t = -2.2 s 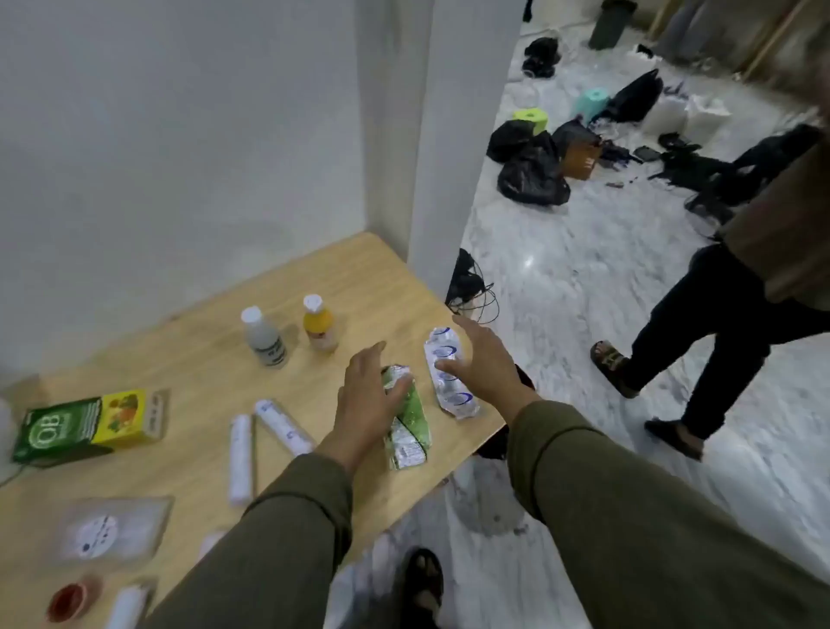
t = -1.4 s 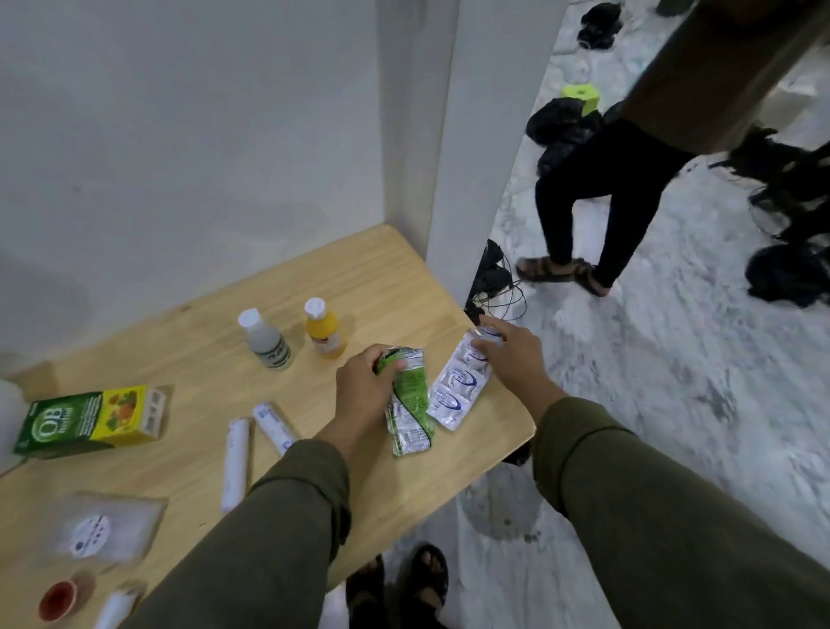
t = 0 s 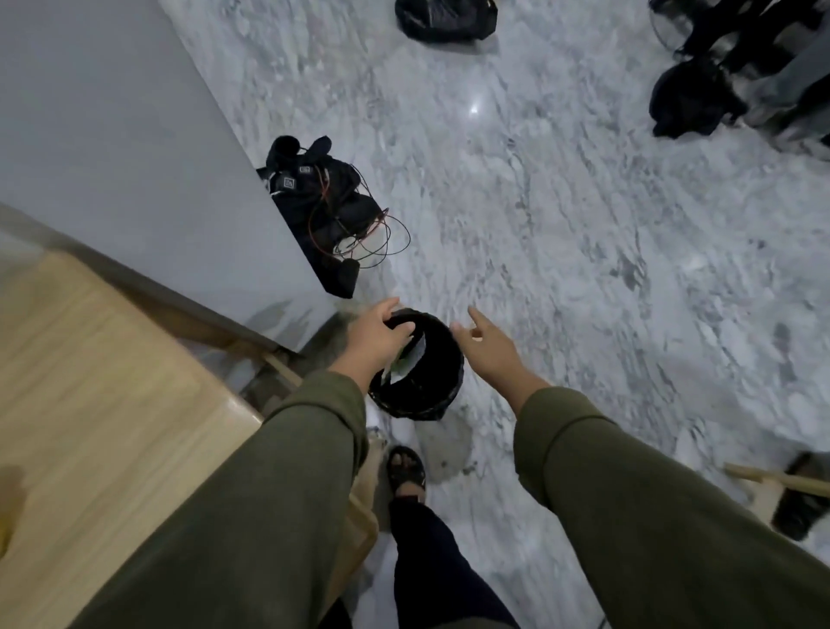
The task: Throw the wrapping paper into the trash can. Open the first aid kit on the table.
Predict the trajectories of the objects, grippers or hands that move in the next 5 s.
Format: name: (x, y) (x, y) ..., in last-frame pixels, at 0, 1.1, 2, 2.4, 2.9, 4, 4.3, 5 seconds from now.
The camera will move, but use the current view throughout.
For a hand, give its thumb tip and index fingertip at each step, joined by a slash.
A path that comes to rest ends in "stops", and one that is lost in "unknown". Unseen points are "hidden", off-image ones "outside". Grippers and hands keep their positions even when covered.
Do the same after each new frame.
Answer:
left hand: (414, 322)/(399, 297) (219, 536)/(163, 385) unknown
right hand: (453, 322)/(469, 306) (327, 511)/(386, 392) unknown

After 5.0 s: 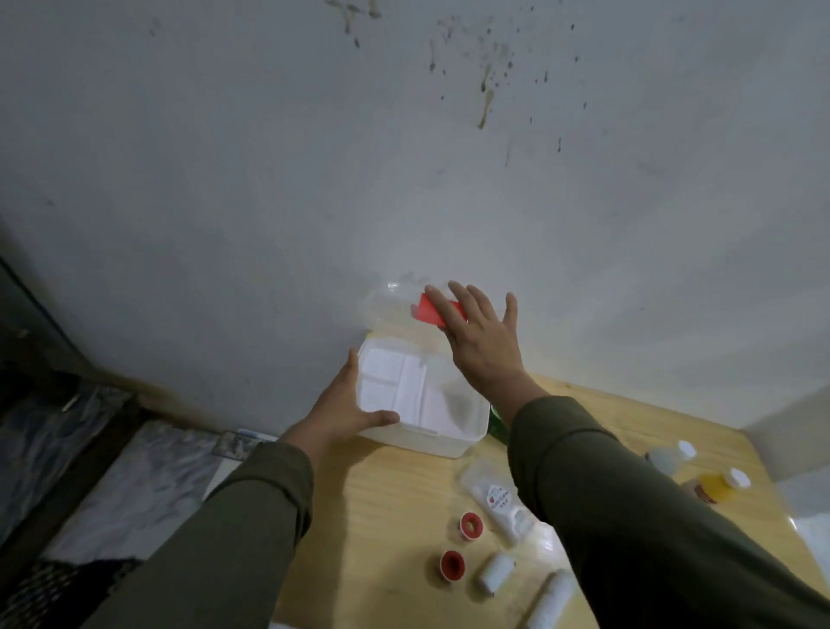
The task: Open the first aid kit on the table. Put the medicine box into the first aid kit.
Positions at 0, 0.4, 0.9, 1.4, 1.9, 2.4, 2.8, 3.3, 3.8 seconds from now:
green and yellow medicine box: (498, 425) (498, 425) (498, 425) (498, 425) (498, 425) (498, 425) (498, 425) (516, 411) (540, 355)
left hand: (403, 410)/(364, 344) (407, 417)/(358, 343) (403, 415)/(353, 346) (401, 415)/(350, 348) (417, 395)/(375, 328) (493, 435)/(464, 357) (498, 451)/(466, 374) (497, 445)/(463, 367) (457, 425)/(426, 343)
right hand: (446, 322)/(434, 284) (430, 307)/(439, 256) (432, 312)/(443, 260) (435, 330)/(447, 275) (471, 333)/(481, 278) (534, 385)/(549, 333) (528, 442)/(538, 386) (537, 434)/(547, 378) (554, 382)/(584, 318)

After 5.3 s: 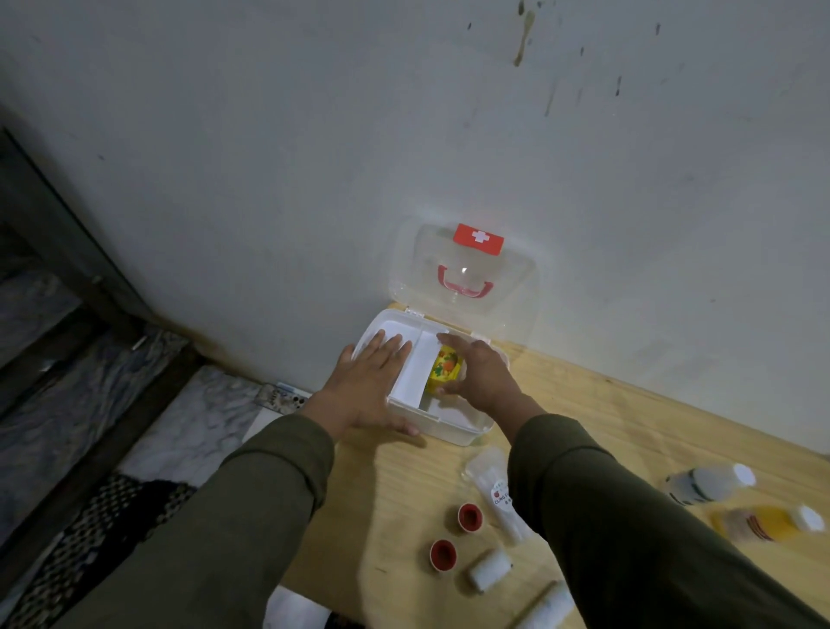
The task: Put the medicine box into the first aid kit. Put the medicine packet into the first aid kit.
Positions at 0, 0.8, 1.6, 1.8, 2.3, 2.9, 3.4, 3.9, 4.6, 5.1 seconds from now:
clear medicine packet with round label: (497, 493) (497, 493) (497, 493) (497, 493) (497, 493) (505, 485) (566, 407) (458, 397) (435, 400) (437, 400)
left hand: (420, 428)/(408, 339) (419, 429)/(407, 339) (418, 429)/(407, 338) (417, 430)/(407, 338) (425, 436)/(415, 341) (423, 448)/(416, 349) (425, 449)/(419, 347) (419, 447)/(409, 344) stops
right hand: (437, 387)/(441, 335) (433, 344)/(447, 332) (451, 343)/(467, 327) (452, 343)/(469, 326) (505, 410)/(536, 372) (504, 523)/(543, 465) (582, 430)/(632, 376) (467, 402)/(483, 343) (442, 379)/(457, 352) (477, 342)/(456, 360)

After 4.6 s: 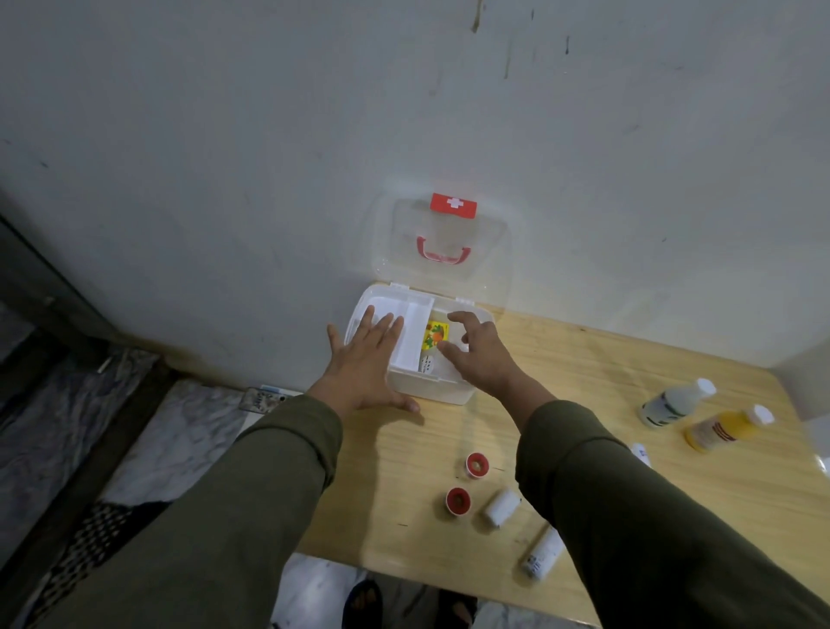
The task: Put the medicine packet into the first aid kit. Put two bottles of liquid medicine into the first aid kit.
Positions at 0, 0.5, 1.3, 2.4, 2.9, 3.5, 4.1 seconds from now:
clear medicine packet with round label: (432, 362) (433, 362) hidden hidden (447, 370) (447, 370) hidden
clear bottle with white cap: (676, 403) (676, 403) (676, 403) (676, 403) (682, 404) (675, 396) (555, 306)
yellow bottle with white cap: (726, 428) (726, 428) (726, 428) hidden (728, 426) (718, 419) (598, 317)
left hand: (421, 404)/(399, 315) (420, 405)/(399, 315) (419, 406)/(398, 316) (645, 411)/(662, 342) (683, 393)/(697, 375) (688, 383)/(688, 369) (565, 288)/(563, 274)
right hand: (436, 340)/(446, 315) (464, 301)/(445, 324) (412, 334)/(410, 329) (722, 414)/(740, 370) (747, 427)/(753, 404) (727, 407)/(731, 390) (613, 299)/(625, 284)

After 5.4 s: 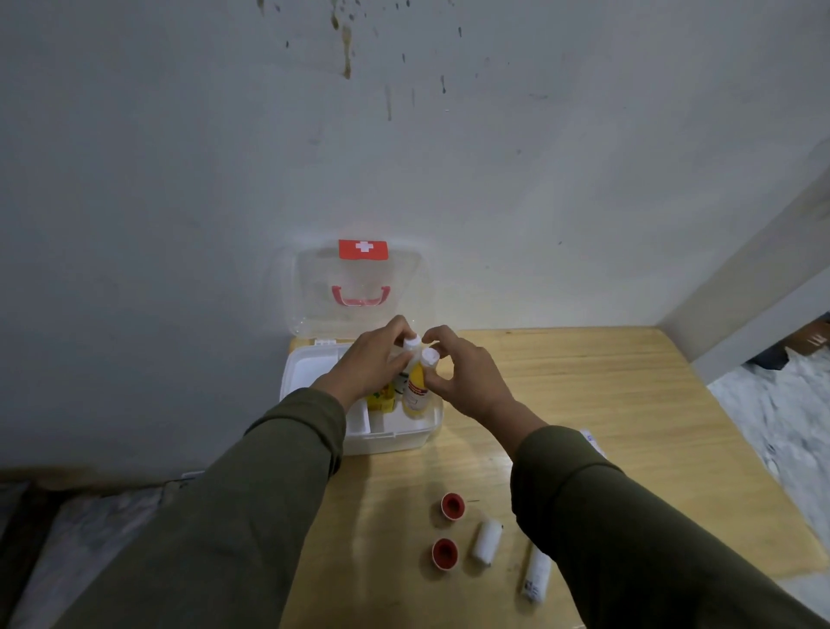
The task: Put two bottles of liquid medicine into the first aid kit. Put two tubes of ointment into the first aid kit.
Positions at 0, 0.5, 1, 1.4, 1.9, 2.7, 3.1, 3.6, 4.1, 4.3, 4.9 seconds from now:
white tube: (568, 465) (568, 465) (568, 465) (568, 465) (568, 465) (552, 413) (442, 391) (412, 400) (411, 408) (412, 414) (412, 416)
white tube with blue print: (590, 442) (590, 442) (590, 442) (590, 442) (590, 442) (582, 403) (488, 372) (437, 394) (437, 404) (436, 408) (429, 414)
left hand: (412, 351)/(412, 340) (410, 360)/(414, 344) (403, 358)/(404, 332) (479, 386)/(468, 360) (578, 462)/(554, 422) (557, 405)/(546, 379) (448, 377)/(433, 350) (417, 401)/(407, 379) (415, 411)/(409, 400) (416, 416)/(413, 408) (418, 417)/(414, 395)
right hand: (423, 370)/(425, 342) (417, 385)/(417, 353) (445, 385)/(449, 351) (549, 423)/(546, 385) (594, 450)/(588, 416) (579, 393)/(572, 368) (482, 362)/(488, 335) (437, 384)/(441, 369) (441, 403)/(440, 388) (439, 409)/(437, 396) (441, 410)/(432, 402)

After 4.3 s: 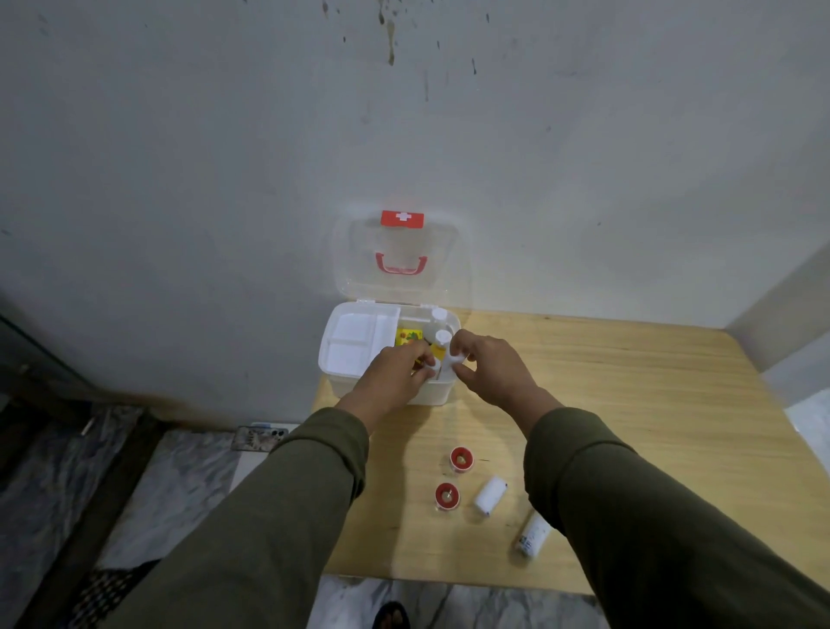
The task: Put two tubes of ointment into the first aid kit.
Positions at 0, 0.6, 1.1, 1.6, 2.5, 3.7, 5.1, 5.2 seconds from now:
short white tube: (490, 495) (490, 495) (490, 495) (490, 495) (501, 493) (346, 324) (347, 352) (346, 352)
long white tube: (534, 533) (534, 533) (534, 533) (534, 533) (540, 517) (423, 333) (377, 346) (377, 346)
left hand: (433, 367)/(432, 361) (434, 367)/(433, 350) (433, 368)/(432, 346) (444, 380)/(440, 348) (500, 507)/(500, 468) (363, 348)/(350, 306) (356, 364)/(346, 332) (354, 360)/(342, 329)
right hand: (454, 364)/(455, 353) (457, 366)/(451, 359) (466, 366)/(458, 352) (495, 407)/(490, 385) (535, 520)/(547, 477) (413, 325)/(423, 294) (376, 326)/(392, 303) (380, 323)/(394, 300)

